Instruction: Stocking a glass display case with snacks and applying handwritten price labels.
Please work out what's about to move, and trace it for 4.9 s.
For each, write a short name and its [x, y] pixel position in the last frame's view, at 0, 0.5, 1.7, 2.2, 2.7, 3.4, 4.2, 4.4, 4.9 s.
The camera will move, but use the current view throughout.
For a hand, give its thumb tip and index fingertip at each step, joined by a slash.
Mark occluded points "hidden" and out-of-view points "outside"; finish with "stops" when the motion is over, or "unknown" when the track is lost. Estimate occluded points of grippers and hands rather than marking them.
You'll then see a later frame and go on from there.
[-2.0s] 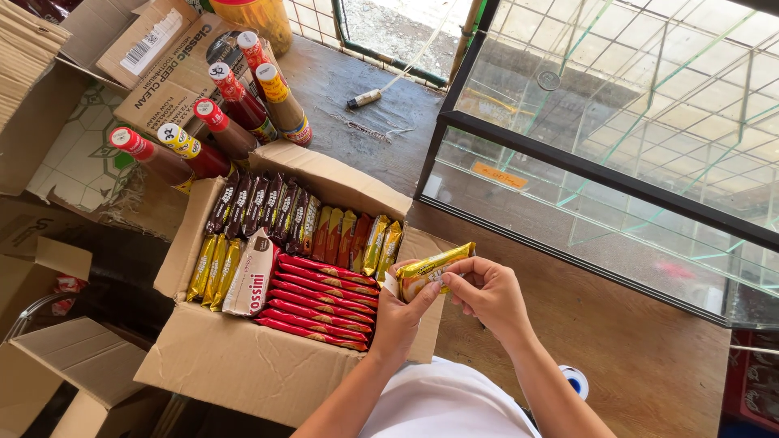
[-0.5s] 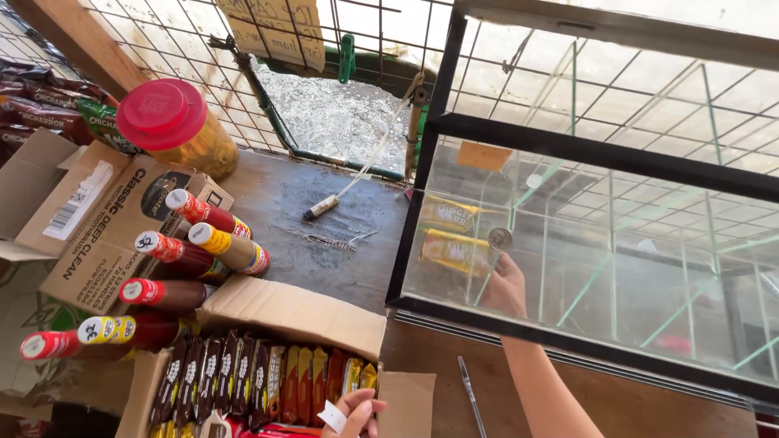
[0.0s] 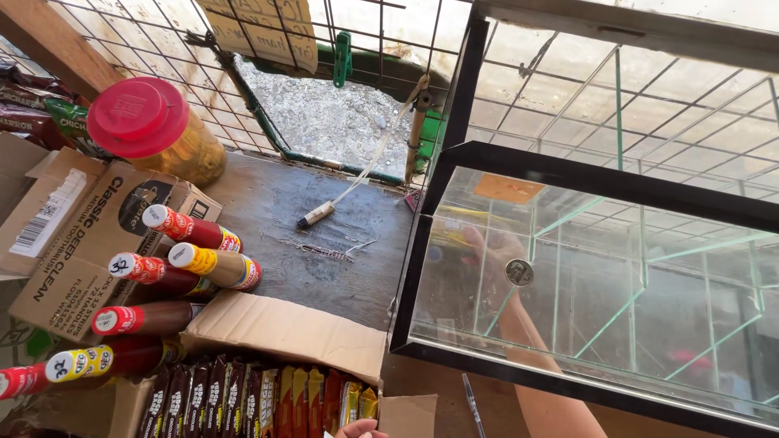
short white strip of price labels: [345, 425] [361, 419] [414, 256] [417, 252] [414, 254] [427, 409] outside outside [302, 425]
right hand: [468, 229]/[468, 232] [463, 232]/[458, 233] [460, 219]/[455, 225] [454, 230]/[466, 215] [462, 230]/[473, 216] [444, 437]/[443, 407] outside outside outside

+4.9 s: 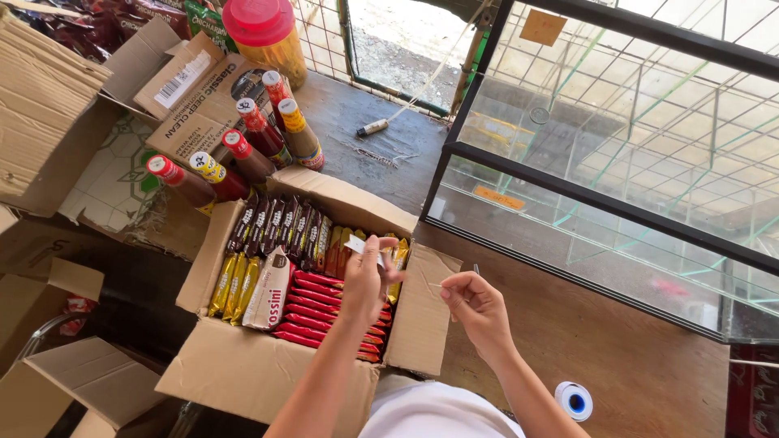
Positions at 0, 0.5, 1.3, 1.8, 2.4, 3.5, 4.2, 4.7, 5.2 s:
yellow Fudgee Barr packet: [381, 254] [377, 250] [433, 236] [515, 266] [501, 238] [501, 240] [491, 229] [503, 169] [505, 135]
short white strip of price labels: [362, 248] [319, 285] [390, 250] [462, 265] [467, 269] hidden [464, 255] [469, 200] [480, 182]
left hand: [374, 241]/[397, 244] [380, 267]/[368, 252] [429, 253]/[420, 242] [494, 260]/[487, 240] [486, 245]/[480, 239] [493, 252]/[485, 243] [475, 229]/[474, 230] [469, 177]/[481, 173] [471, 147]/[471, 148]
right hand: [444, 293]/[443, 288] [458, 297]/[458, 283] [493, 287]/[496, 255] [532, 282]/[543, 237] [519, 258]/[516, 252] [504, 251]/[503, 251] [512, 240]/[507, 231] [522, 190]/[521, 178] [524, 170]/[522, 163]

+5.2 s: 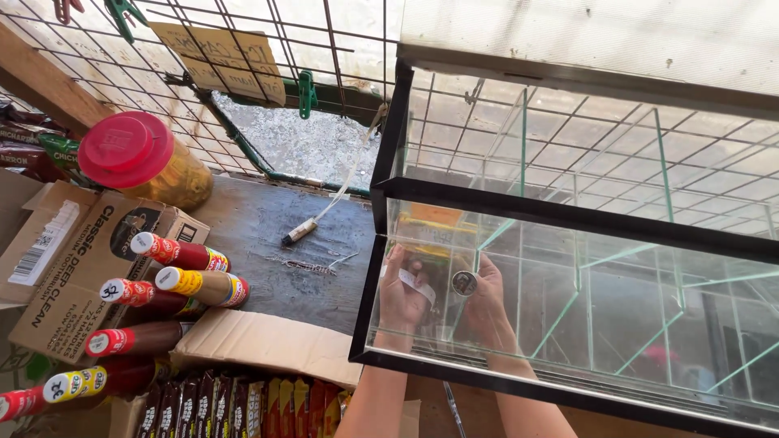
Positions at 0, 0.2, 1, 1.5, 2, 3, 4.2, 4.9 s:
short white strip of price labels: [416, 285] [419, 283] [424, 318] [460, 383] [460, 405] [440, 416] hidden [294, 403]
left hand: [398, 249]/[400, 246] [400, 247]/[402, 244] [417, 300]/[441, 298] [451, 370]/[467, 371] [456, 396]/[468, 395] [442, 405]/[448, 399] [356, 390]/[342, 373] [334, 398]/[335, 386]
right hand: [461, 261]/[459, 250] [455, 259]/[455, 254] [457, 330]/[459, 315] [471, 400]/[465, 398] [470, 422]/[470, 405] outside/[452, 426] [469, 429]/[464, 426] outside/[448, 396]

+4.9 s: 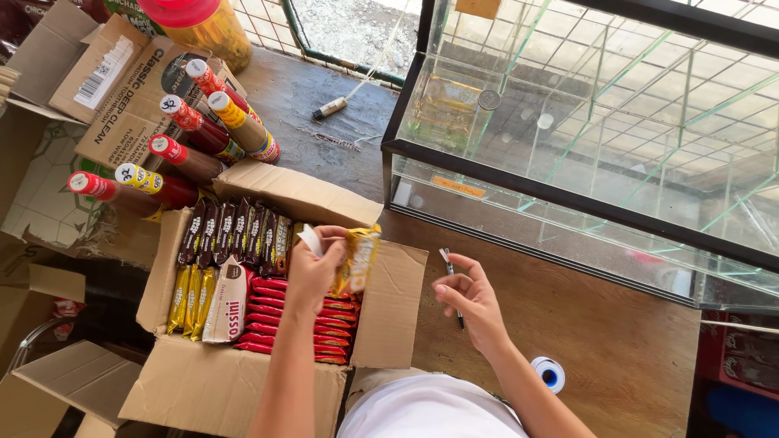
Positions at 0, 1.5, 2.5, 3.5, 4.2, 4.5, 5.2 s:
yellow Fudgee Barr packet: [358, 259] [453, 268] [464, 253] [497, 154] [497, 148] [501, 142] [501, 142]
short white strip of price labels: [310, 240] hidden hidden [432, 216] [452, 224] [455, 243] [461, 255]
left hand: [346, 242]/[348, 233] [458, 291]/[455, 272] [469, 266]/[464, 255] [453, 215]/[458, 217] [451, 203]/[466, 210] [449, 218]/[462, 219] [452, 243]/[457, 251]
right hand: [440, 289]/[449, 258] [465, 285]/[465, 283] [474, 263]/[483, 248] [517, 158]/[516, 157] [512, 157]/[521, 156] [482, 236]/[481, 226] [480, 281]/[480, 263]

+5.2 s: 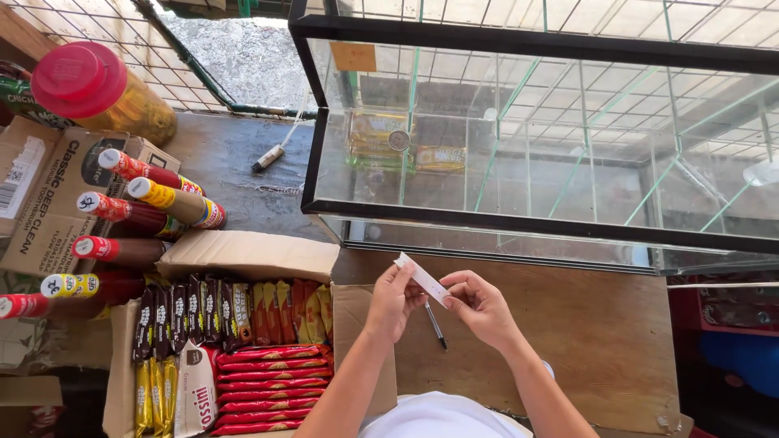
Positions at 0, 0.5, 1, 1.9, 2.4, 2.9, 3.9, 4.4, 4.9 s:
short white strip of price labels: [424, 279] [425, 285] [419, 289] [430, 298] [417, 294] [424, 290] [433, 300] [450, 323] [406, 319]
left hand: [412, 267]/[420, 274] [431, 283]/[439, 293] [431, 289]/[439, 301] [447, 318]/[448, 316] [412, 292]/[425, 280] [391, 281]/[419, 267] [422, 294]/[442, 280] [438, 312]/[447, 296] [414, 332]/[406, 300]
right hand: [445, 301]/[442, 283] [444, 306]/[442, 287] [441, 315]/[439, 299] [456, 301]/[454, 294] [454, 303]/[445, 298] [415, 329]/[413, 327] [428, 328]/[443, 291] [448, 312]/[445, 295] [418, 322]/[411, 310]

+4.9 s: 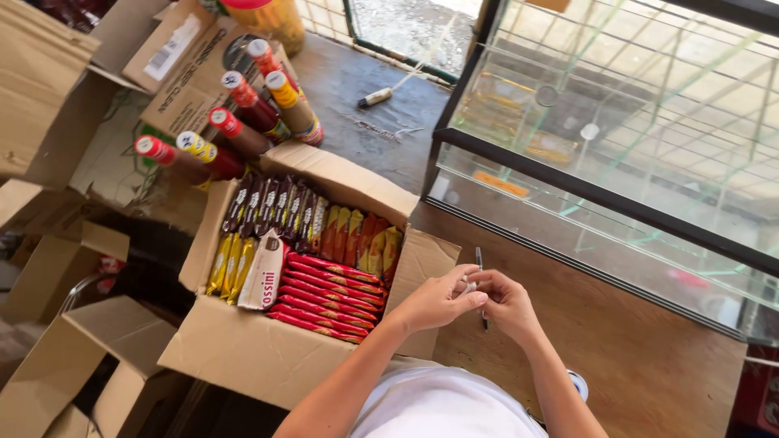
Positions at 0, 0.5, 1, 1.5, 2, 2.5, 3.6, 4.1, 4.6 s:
short white strip of price labels: [467, 286] [449, 308] hidden hidden hidden hidden hidden hidden hidden
black ballpoint pen: [481, 280] [481, 280] [481, 280] [479, 269] [580, 358] [575, 355] [599, 332] [607, 346] [603, 349]
white label roll with blue core: [576, 386] [576, 386] [576, 386] [576, 386] [566, 380] [545, 367] [557, 353] [574, 369] [567, 363]
left hand: [479, 296]/[475, 268] [315, 254]/[304, 238] [282, 269]/[259, 255] [442, 267]/[441, 256] [511, 327]/[511, 314] [541, 361]/[545, 336] [500, 267]/[498, 264] [527, 280]/[538, 258] [559, 343]/[557, 341]
right hand: [475, 294]/[471, 280] [451, 287]/[452, 281] [457, 274]/[457, 270] [487, 294]/[492, 278] [562, 387]/[573, 376] [545, 379]/[549, 373] [569, 353]/[560, 359] [576, 365]/[572, 369] [570, 365]/[568, 364]

